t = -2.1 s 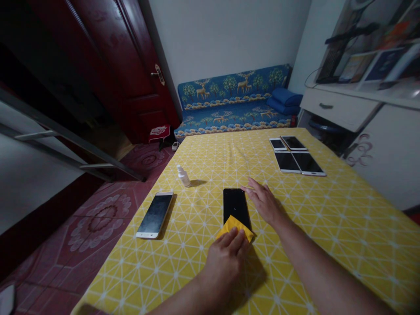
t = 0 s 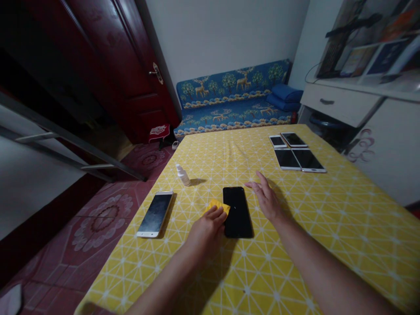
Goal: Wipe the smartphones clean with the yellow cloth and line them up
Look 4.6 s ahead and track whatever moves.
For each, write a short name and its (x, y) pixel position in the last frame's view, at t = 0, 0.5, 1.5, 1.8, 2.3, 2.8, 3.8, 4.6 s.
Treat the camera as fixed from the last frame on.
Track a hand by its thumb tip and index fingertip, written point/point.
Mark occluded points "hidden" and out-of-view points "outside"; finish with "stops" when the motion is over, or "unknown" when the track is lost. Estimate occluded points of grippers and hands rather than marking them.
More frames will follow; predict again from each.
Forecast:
black smartphone: (237, 211) (237, 211) (237, 215) (238, 210) (239, 206) (241, 197) (236, 198) (236, 196)
yellow cleaning cloth: (219, 210) (225, 240) (230, 207) (242, 189) (245, 186) (261, 180) (238, 184) (232, 192)
left hand: (220, 225)/(231, 217) (232, 260)/(241, 256) (250, 234)/(230, 230) (243, 231)/(230, 223) (258, 225)/(240, 196) (246, 210)/(242, 186) (232, 192)/(239, 191) (227, 190)/(237, 191)
right hand: (253, 183)/(254, 171) (253, 183)/(254, 172) (232, 220)/(230, 210) (249, 192)/(243, 191) (254, 189)/(250, 189) (263, 181)/(263, 182) (243, 193)/(234, 186) (242, 198)/(230, 194)

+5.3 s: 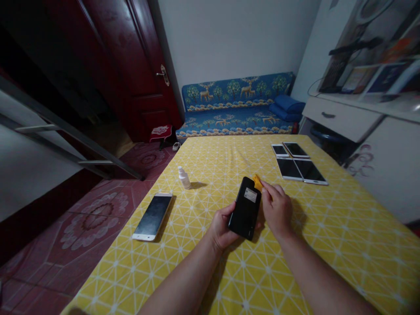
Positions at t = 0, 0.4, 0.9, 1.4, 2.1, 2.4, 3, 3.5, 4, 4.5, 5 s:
black smartphone: (245, 207) (246, 211) (242, 211) (242, 210) (257, 214) stops
yellow cleaning cloth: (258, 182) (253, 188) (254, 195) (243, 211) (256, 217) (254, 215) (250, 211) (251, 212) (249, 205) (245, 193) (240, 198)
left hand: (237, 201)/(250, 201) (241, 204)/(248, 194) (236, 201)/(247, 199) (233, 196)/(245, 199) (253, 209)/(257, 209) (251, 215)/(243, 208) (265, 231)/(265, 221) (267, 240)/(265, 223) (258, 220)/(264, 213) (253, 202)/(257, 203) (253, 219)/(250, 203)
right hand: (265, 189)/(258, 180) (255, 193)/(252, 180) (264, 191)/(259, 186) (248, 195)/(250, 185) (279, 181)/(252, 178) (268, 177)/(245, 179) (265, 172)/(245, 174) (274, 170)/(250, 173) (275, 171)/(250, 172) (273, 172)/(251, 172) (264, 176)/(250, 173)

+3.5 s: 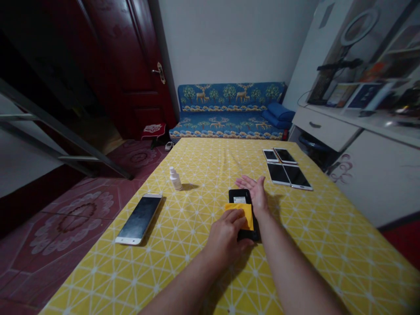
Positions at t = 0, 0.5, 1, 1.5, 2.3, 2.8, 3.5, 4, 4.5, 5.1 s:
yellow cleaning cloth: (241, 215) (239, 209) (236, 196) (231, 201) (235, 234) (237, 211) (225, 198) (219, 225) (227, 244) (235, 229)
left hand: (255, 244)/(254, 227) (248, 224)/(253, 216) (244, 205)/(247, 206) (242, 222)/(241, 207) (239, 257)/(242, 241) (250, 231)/(248, 220) (226, 205)/(233, 204) (221, 244)/(230, 231) (236, 279)/(243, 258) (246, 257)/(246, 235)
right hand: (264, 175)/(241, 176) (265, 176)/(242, 176) (263, 177)/(243, 176) (255, 180)/(241, 176) (277, 185)/(253, 178) stops

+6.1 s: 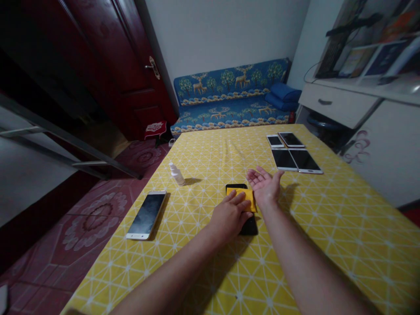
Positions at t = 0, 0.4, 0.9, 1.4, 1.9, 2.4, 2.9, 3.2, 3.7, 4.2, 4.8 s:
yellow cleaning cloth: (241, 199) (233, 188) (224, 204) (227, 227) (250, 227) (230, 226) (229, 224) (225, 220) (241, 219) (242, 204) (232, 187)
left hand: (253, 214)/(253, 205) (243, 199)/(243, 190) (233, 227)/(232, 207) (243, 270)/(237, 235) (267, 265)/(260, 234) (233, 248)/(238, 233) (242, 232)/(244, 210) (235, 230)/(243, 216) (250, 236)/(260, 233) (245, 218)/(260, 216) (256, 210)/(246, 190)

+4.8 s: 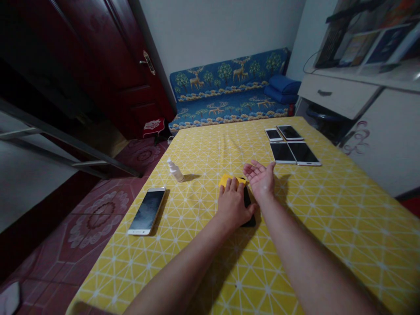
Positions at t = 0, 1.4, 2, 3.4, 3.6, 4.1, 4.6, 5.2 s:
black smartphone: (245, 201) (219, 203) (228, 206) stops
yellow cleaning cloth: (231, 182) (209, 194) (204, 195) (219, 194) (219, 189) (223, 180) (224, 197) (229, 220)
left hand: (255, 204)/(245, 184) (212, 201)/(215, 186) (202, 192)/(204, 181) (220, 206)/(232, 203) (219, 198)/(230, 197) (225, 190)/(235, 186) (226, 214)/(240, 207) (235, 243)/(248, 236)
right hand: (276, 163)/(253, 161) (276, 162)/(252, 161) (244, 162)/(235, 168) (248, 161)/(236, 169) (248, 161)/(236, 169) (249, 160)/(236, 169) (249, 160)/(235, 168) (252, 159)/(237, 167)

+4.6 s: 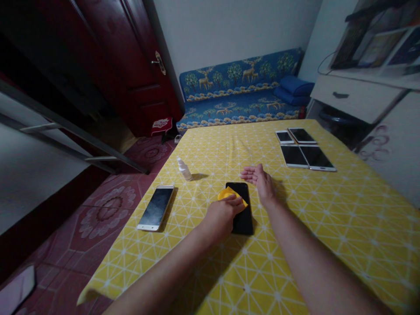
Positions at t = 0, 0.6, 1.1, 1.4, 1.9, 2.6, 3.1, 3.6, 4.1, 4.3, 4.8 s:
yellow cleaning cloth: (232, 199) (237, 222) (237, 195) (236, 182) (219, 188) (220, 224) (235, 216) (235, 201) (237, 197) (238, 198) (248, 198)
left hand: (234, 215)/(248, 209) (242, 246)/(256, 239) (241, 212)/(252, 209) (239, 194)/(251, 190) (218, 199)/(233, 190) (220, 248)/(236, 229) (237, 240)/(249, 223) (239, 213)/(250, 205) (246, 220)/(250, 199) (247, 220)/(252, 201) (258, 217)/(265, 211)

